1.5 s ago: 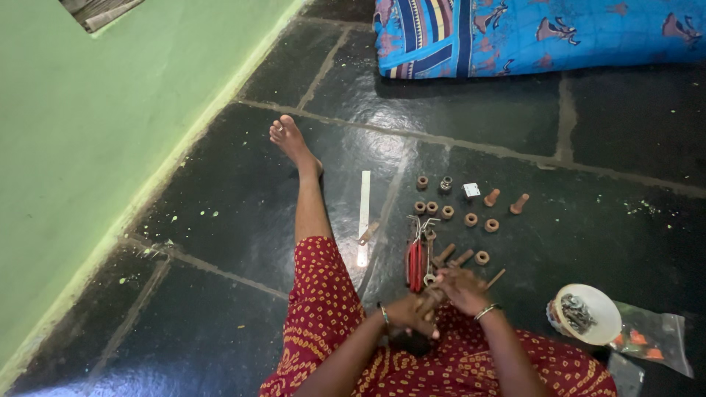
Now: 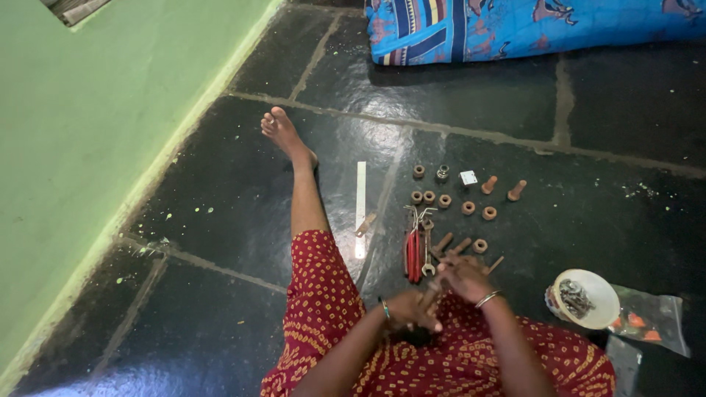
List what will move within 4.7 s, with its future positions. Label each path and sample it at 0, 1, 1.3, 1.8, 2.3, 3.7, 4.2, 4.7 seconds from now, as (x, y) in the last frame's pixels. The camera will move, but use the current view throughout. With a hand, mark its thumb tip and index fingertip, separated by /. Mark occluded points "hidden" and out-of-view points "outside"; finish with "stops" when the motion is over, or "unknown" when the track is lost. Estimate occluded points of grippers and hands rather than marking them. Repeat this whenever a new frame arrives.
long dark bolt: (431, 292) (427, 285) (431, 283) (431, 291) (430, 282) (460, 268) (468, 273) (468, 273)
rusty nut: (480, 246) (480, 246) (480, 246) (480, 246) (480, 246) (480, 246) (480, 246) (481, 261)
left hand: (439, 328)/(429, 317) (437, 318)/(432, 292) (437, 313)/(425, 302) (441, 322)/(433, 313) (427, 304)/(423, 297) (422, 288)/(419, 280) stops
right hand: (444, 267)/(441, 283) (465, 263)/(426, 278) (443, 266)/(441, 277) (436, 273)/(439, 277) (434, 292)/(428, 286) (455, 271)/(456, 259) (495, 252)/(501, 241) (480, 259)/(485, 260)

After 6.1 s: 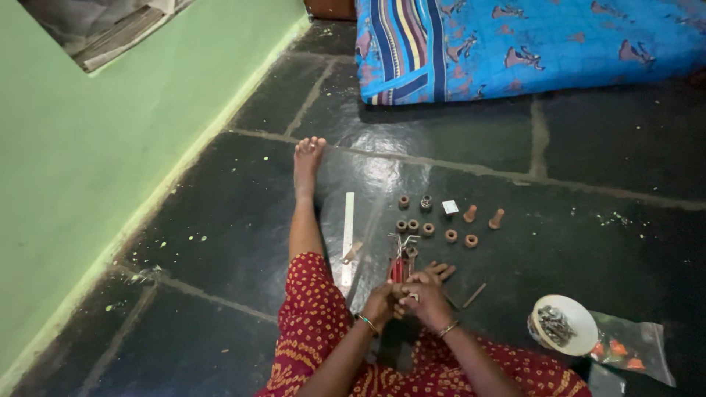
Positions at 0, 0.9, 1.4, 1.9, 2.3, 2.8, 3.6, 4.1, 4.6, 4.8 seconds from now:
thin rusty threaded rod: (474, 296) (474, 296) (474, 296) (474, 296) (474, 296) (474, 296) (439, 290) (419, 287) (413, 288) (411, 290)
rusty nut: (400, 292) (406, 276) (407, 281) (405, 282) (405, 281) (471, 268) stops
left hand: (389, 277)/(408, 289) (388, 276)/(410, 292) (392, 282)/(409, 297) (395, 283)/(403, 288) (395, 282)/(412, 299) (417, 301)/(416, 306) (418, 301)/(416, 303) (419, 304)/(413, 294) (411, 294)/(415, 301) (411, 296)/(410, 299)
right hand: (404, 299)/(404, 288) (407, 294)/(403, 284) (402, 295)/(403, 288) (401, 298)/(400, 292) (409, 296)/(403, 291) (475, 276)/(475, 274) (485, 281)/(490, 277) (430, 279)/(428, 270) (425, 283)/(424, 282) (422, 287)/(421, 287)

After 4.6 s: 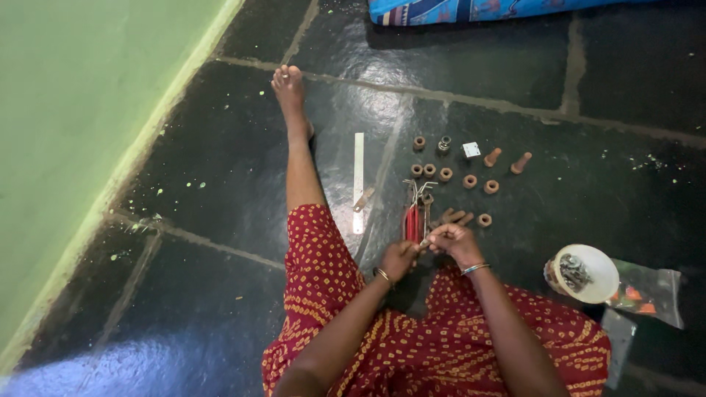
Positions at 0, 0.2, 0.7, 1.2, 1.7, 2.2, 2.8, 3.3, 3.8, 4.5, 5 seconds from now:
thin rusty threaded rod: (424, 243) (422, 245) (420, 246) (420, 247) (421, 249) (418, 250) (410, 245) (413, 249) (414, 248) (417, 246) (424, 223)
rusty nut: (491, 186) (491, 186) (491, 186) (491, 186) (491, 186) (491, 186) (491, 186) (491, 186) (491, 186) (487, 190) (445, 228)
left hand: (417, 246)/(421, 253) (418, 249)/(416, 251) (414, 243)/(417, 254) (416, 247)/(417, 261) (419, 252)/(415, 253) (416, 246)/(412, 252) (412, 246)/(410, 241) (413, 249)/(415, 247) (415, 248)/(416, 247) (420, 250)/(420, 249) (431, 253)/(423, 224)
right hand: (433, 237)/(432, 235) (430, 240)/(428, 239) (428, 243)/(425, 241) (425, 244)/(423, 243) (423, 245)/(422, 246) (422, 250)/(420, 249) (447, 241)/(445, 238) (437, 241)/(433, 231) (467, 224)/(465, 217) (482, 203)/(490, 192) (445, 233)/(445, 233)

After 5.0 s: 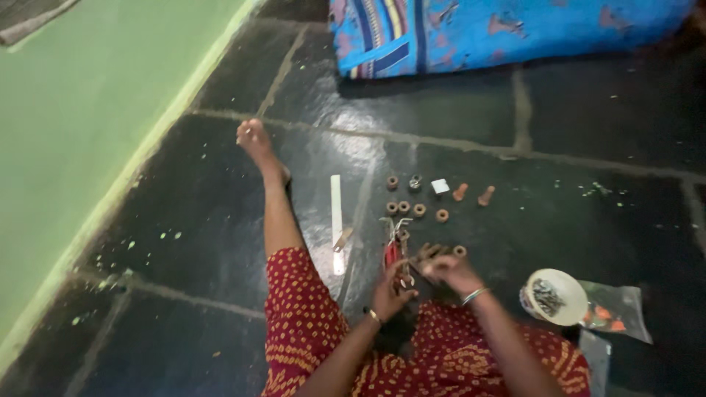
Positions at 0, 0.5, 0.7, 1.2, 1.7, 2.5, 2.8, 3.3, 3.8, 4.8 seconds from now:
thin rusty threaded rod: (406, 264) (397, 284) hidden hidden hidden hidden hidden hidden hidden hidden
rusty nut: (427, 268) (407, 291) stops
left hand: (416, 293)/(405, 264) (398, 276)/(408, 292) (410, 296)/(409, 284) (406, 292)/(401, 282) (404, 295)/(405, 292) (406, 296)/(406, 292) (403, 289)/(410, 289) (414, 299)/(400, 284) (405, 291)/(408, 293) (410, 302)/(398, 280)
right hand: (427, 272)/(427, 272) (407, 292)/(406, 285) (413, 284)/(411, 288) (404, 295)/(402, 291) (412, 291)/(404, 292) (436, 277)/(411, 284) (440, 277)/(411, 285) stops

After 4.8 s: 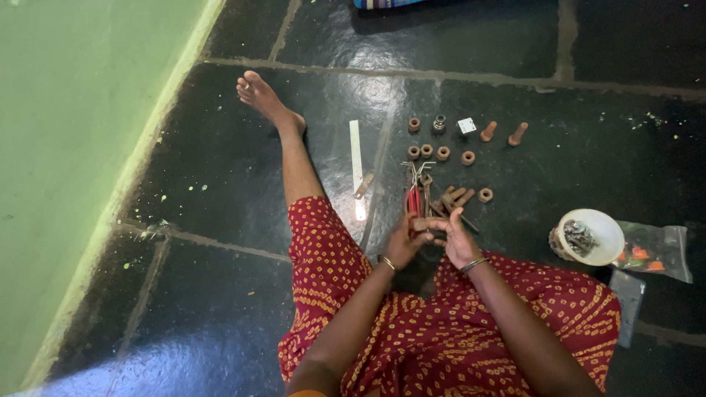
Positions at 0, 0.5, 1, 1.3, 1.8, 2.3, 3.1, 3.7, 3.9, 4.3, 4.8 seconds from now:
rusty nut: (419, 224) (420, 226) (418, 224) (417, 225) (417, 224) (415, 226) (439, 222) (482, 213) (483, 214) (483, 220) (479, 221)
left hand: (427, 237)/(414, 217) (423, 227)/(425, 227) (424, 233)/(413, 218) (424, 233)/(414, 216) (424, 231)/(417, 222) (424, 230)/(416, 223) (410, 220)/(425, 243) (415, 228)/(426, 246) (417, 228)/(427, 245) (416, 231)/(425, 246) (421, 236)/(426, 248)
right hand: (462, 209)/(422, 223) (463, 209)/(424, 222) (464, 208)/(423, 224) (462, 209)/(422, 222) (465, 208)/(425, 220) (464, 208)/(423, 221) (439, 227)/(437, 221) (481, 211)/(489, 212) (485, 211)/(488, 209) (498, 206)/(493, 204) (477, 228)/(475, 220)

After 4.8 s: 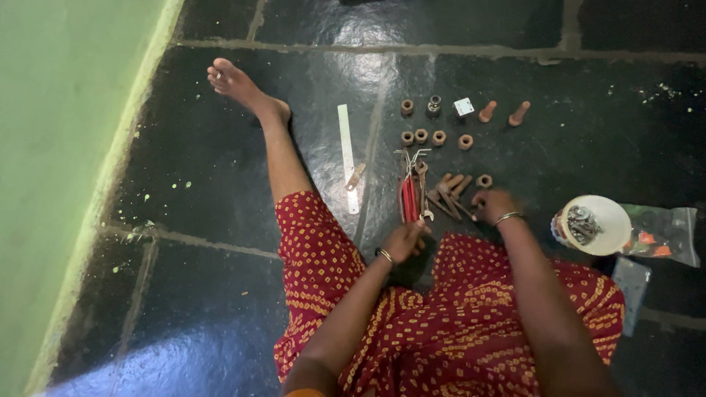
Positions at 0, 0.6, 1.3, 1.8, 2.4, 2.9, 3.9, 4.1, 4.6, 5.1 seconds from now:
rusty nut: (481, 204) (508, 182) stops
rusty nut: (466, 141) (466, 141) (463, 147) (426, 218) (428, 229) (421, 228) stops
left hand: (420, 222)/(426, 234) (425, 227)/(427, 236) (440, 240)/(435, 239) (417, 221)/(417, 215) (419, 228)/(419, 216) (420, 226)/(418, 212) (421, 221)/(415, 219) (425, 230)/(411, 211) (423, 222)/(411, 207) (418, 218)/(413, 219)
right hand: (479, 211)/(477, 202) (507, 180)/(506, 170) (462, 158)/(461, 150) (422, 218)/(422, 225) (430, 210)/(419, 218) (440, 210)/(416, 224) (456, 202)/(418, 217) stops

